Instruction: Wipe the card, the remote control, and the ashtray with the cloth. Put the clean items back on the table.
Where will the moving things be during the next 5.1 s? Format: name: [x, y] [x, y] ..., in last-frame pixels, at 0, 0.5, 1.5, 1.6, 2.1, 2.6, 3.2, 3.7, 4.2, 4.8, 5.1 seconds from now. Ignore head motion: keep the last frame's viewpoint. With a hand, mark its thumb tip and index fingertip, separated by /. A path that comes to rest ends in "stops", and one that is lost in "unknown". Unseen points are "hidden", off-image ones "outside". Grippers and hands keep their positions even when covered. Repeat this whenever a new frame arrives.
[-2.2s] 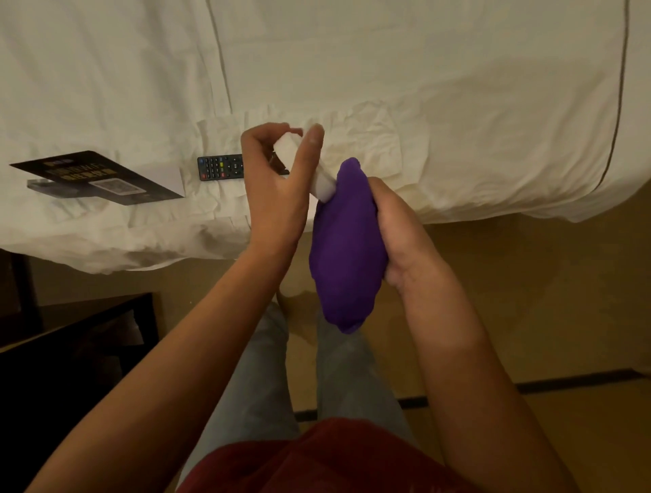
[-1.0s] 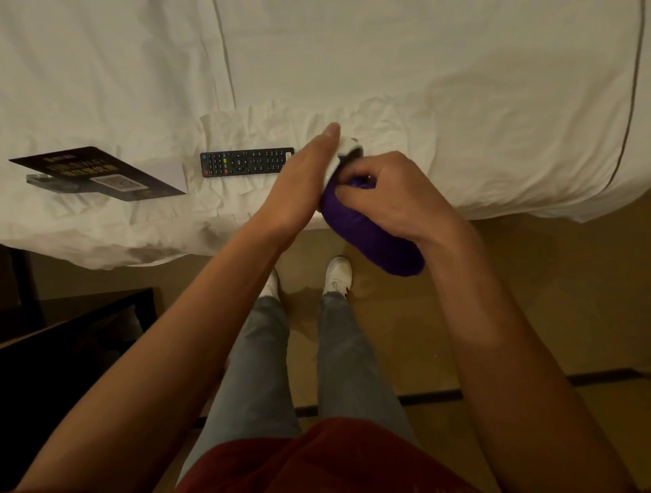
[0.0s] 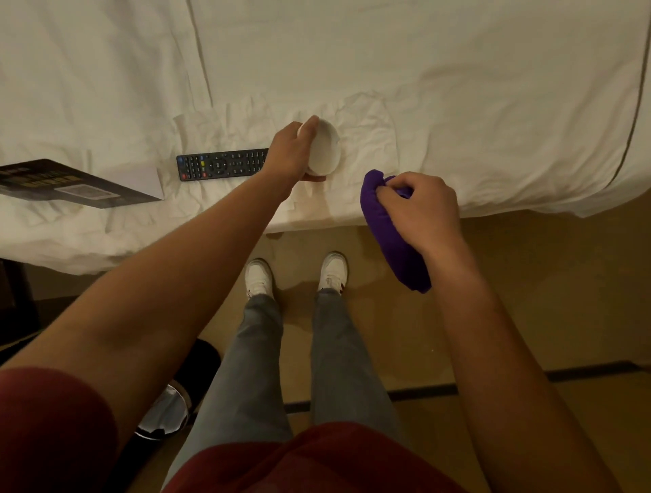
purple cloth: [392, 234] [383, 233] [351, 191] [343, 184] [171, 171] outside outside outside outside outside outside
left hand: [314, 118]/[315, 133] [312, 129]/[309, 117] [298, 135]/[311, 144] [289, 142]/[307, 152] [87, 159]/[134, 139] outside outside outside outside outside outside
right hand: [381, 184]/[380, 184] [373, 184]/[372, 185] [336, 138]/[337, 141] [324, 129]/[322, 133] [95, 114]/[103, 118] outside outside outside outside outside outside

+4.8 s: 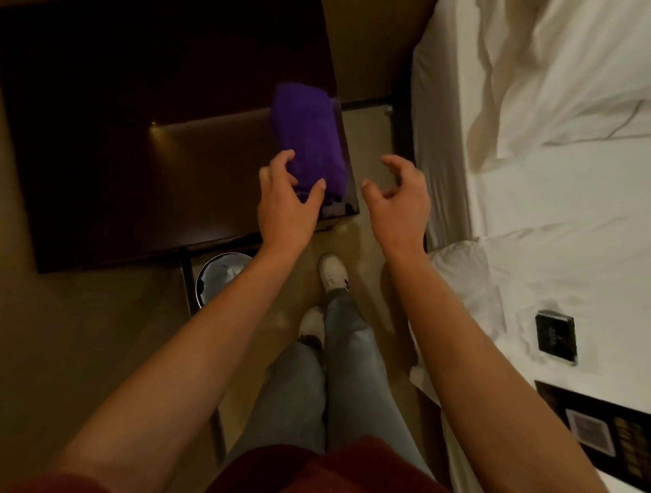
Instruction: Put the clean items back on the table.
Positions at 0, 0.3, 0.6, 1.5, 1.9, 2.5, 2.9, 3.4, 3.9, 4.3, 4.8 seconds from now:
black WiFi QR code sign: [602, 431] [602, 431] [602, 431] [608, 438] [603, 433] [597, 397] [486, 298] [341, 167] [231, 53] [159, 3] outside
small black card in acrylic holder: [556, 335] [556, 335] [556, 335] [556, 345] [562, 354] [516, 330] [396, 257] [231, 159] [128, 84] [67, 45] [19, 13]
left hand: [322, 180]/[293, 152] [435, 227]/[427, 205] [553, 337]/[552, 313] [559, 350]/[570, 336] [568, 354]/[575, 348] [519, 335]/[527, 316] [390, 263]/[402, 240] [215, 166]/[223, 136] [110, 85]/[113, 57] [50, 45]/[56, 18] [0, 15]/outside
right hand: [366, 180]/[385, 156] [464, 258]/[488, 236] [602, 397]/[634, 386] [609, 476]/[629, 470] [608, 472]/[601, 457] [615, 433]/[610, 420] [511, 334]/[503, 323] [366, 199]/[362, 192] [263, 74]/[261, 69] [193, 19]/[191, 15] outside

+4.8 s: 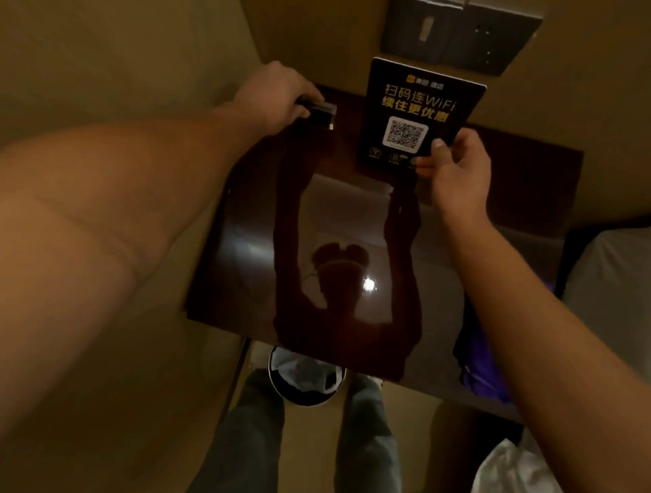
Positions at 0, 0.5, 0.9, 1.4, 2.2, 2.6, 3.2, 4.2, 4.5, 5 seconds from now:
black WiFi QR code sign: [416, 118] [390, 87] [381, 83] [375, 78] [370, 82] stops
small black card in acrylic holder: [315, 111] [306, 88] [306, 90] [304, 95] [298, 96] stops
left hand: [304, 111]/[318, 92] [293, 86]/[305, 69] [292, 93]/[304, 81] [291, 99]/[303, 79] [305, 118]/[299, 53] [388, 160]/[369, 96] [491, 301]/[495, 258] outside outside outside
right hand: [440, 145]/[438, 139] [416, 107]/[415, 102] [406, 104]/[402, 100] [385, 100]/[397, 93] [420, 114]/[455, 88] [483, 159]/[522, 116] [580, 329]/[633, 290] outside outside outside

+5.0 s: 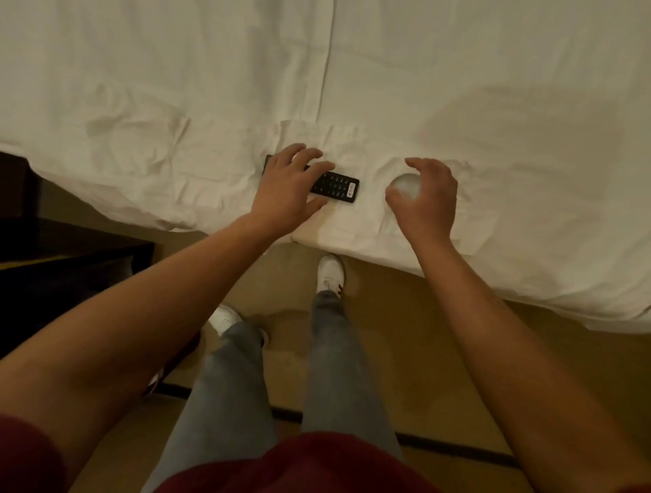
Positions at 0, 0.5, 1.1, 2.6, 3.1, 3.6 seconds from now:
white round ashtray: [407, 190] [407, 194] [401, 183] outside outside outside
black remote control: [317, 181] [312, 180] [302, 173] outside outside outside
left hand: [325, 199]/[327, 165] [331, 198]/[335, 168] [313, 186]/[312, 155] outside outside outside
right hand: [391, 191]/[406, 164] [386, 206]/[418, 169] [377, 201]/[411, 159] outside outside outside

